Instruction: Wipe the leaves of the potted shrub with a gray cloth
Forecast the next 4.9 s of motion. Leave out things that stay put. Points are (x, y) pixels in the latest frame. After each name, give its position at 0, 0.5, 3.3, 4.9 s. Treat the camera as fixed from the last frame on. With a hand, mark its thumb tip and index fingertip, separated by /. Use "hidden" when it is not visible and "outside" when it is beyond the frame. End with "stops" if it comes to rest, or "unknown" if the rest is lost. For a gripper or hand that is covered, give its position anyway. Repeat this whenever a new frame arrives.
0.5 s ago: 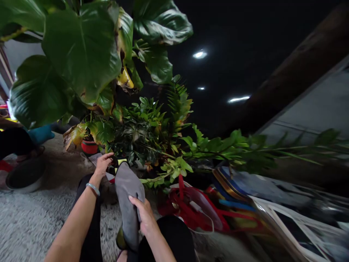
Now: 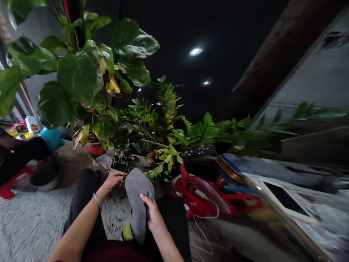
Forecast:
gray cloth with yellow underside: (138, 202) (139, 209) (135, 164) (142, 156)
right hand: (141, 195)/(139, 195) (142, 199)/(138, 198) (139, 151)/(140, 153) (141, 148)/(144, 150)

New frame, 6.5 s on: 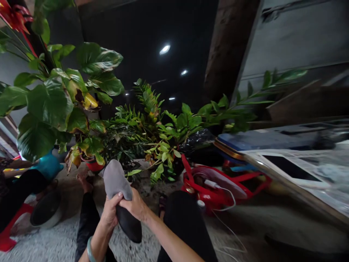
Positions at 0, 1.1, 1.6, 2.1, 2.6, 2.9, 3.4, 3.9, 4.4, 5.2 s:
gray cloth with yellow underside: (121, 198) (103, 165) (106, 167) (112, 163) (118, 159) (121, 168) (126, 169) (123, 174) (116, 181) (98, 159)
left hand: (123, 192)/(119, 188) (107, 153)/(106, 154) (109, 156)/(108, 155) unknown
right hand: (120, 204)/(116, 199) (137, 165)/(133, 160) (139, 163)/(134, 158) (140, 163)/(135, 157) (139, 164)/(134, 161) (137, 169)/(133, 167) (136, 174)/(133, 172) (138, 172)/(134, 167) stops

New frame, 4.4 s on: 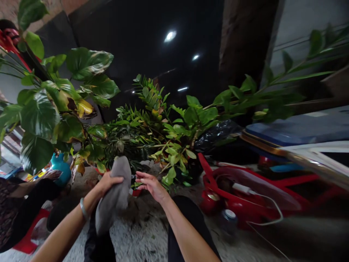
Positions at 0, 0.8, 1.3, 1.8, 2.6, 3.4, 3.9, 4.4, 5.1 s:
gray cloth with yellow underside: (115, 193) (95, 168) (98, 180) (105, 192) (109, 160) (135, 167) (131, 171) (136, 181) (122, 161)
left hand: (122, 175)/(120, 173) (96, 156)/(97, 155) (101, 167)/(101, 166) (111, 173)/(110, 173) (110, 153)/(108, 151) (144, 160)/(143, 152) (140, 163)/(139, 159) (148, 171)/(147, 167) (126, 154)/(125, 151)
right hand: (140, 180)/(136, 173) (141, 178)/(136, 172) (142, 178)/(137, 173) (142, 179)/(138, 172) (143, 179)/(139, 171) (142, 176)/(143, 176) (139, 184)/(136, 180) (140, 181)/(137, 178) (137, 182)/(134, 175)

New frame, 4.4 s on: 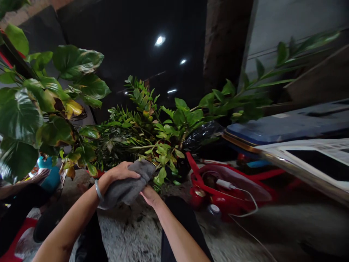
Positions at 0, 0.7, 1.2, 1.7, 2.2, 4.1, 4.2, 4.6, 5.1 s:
gray cloth with yellow underside: (128, 185) (113, 164) (104, 170) (98, 167) (105, 181) (102, 175) (105, 191) (101, 164) (118, 201)
left hand: (140, 174)/(139, 170) (117, 157)/(117, 153) (108, 164)/(108, 159) (100, 162)/(99, 157) (105, 178)/(105, 169) (104, 164)/(101, 162) (110, 172)/(108, 170) (102, 155)/(99, 152) (125, 191)/(124, 187)
right hand: (132, 184)/(129, 181) (129, 185)/(126, 178) (129, 183)/(127, 177) (130, 184)/(128, 177) (129, 184)/(126, 179) (133, 177)/(135, 178) (133, 177)/(135, 178) (135, 177)/(137, 177) (141, 179)/(139, 177)

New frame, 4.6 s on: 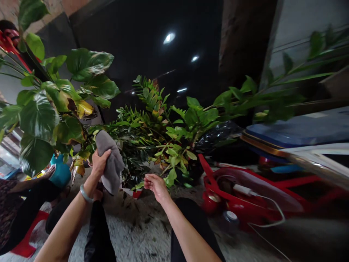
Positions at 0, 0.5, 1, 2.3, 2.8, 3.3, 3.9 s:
gray cloth with yellow underside: (110, 162) (128, 199) (138, 186) (125, 182) (111, 171) (107, 169) hidden
left hand: (112, 153)/(109, 150) (134, 189)/(133, 186) (125, 179)/(131, 174) (126, 229)/(127, 232) (124, 235)/(125, 238) (126, 233)/(124, 235) (121, 232)/(121, 234)
right hand: (145, 176)/(146, 177) (151, 179)/(148, 177) (135, 173)/(138, 164) (126, 168)/(129, 167) (108, 166)/(111, 163) (104, 170)/(105, 165) unknown

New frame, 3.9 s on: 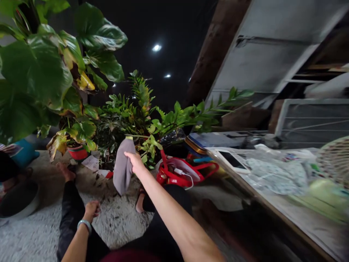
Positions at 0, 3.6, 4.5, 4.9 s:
gray cloth with yellow underside: hidden (156, 159) (176, 165) (159, 185)
left hand: (98, 203)/(98, 204) (121, 158)/(123, 157) stops

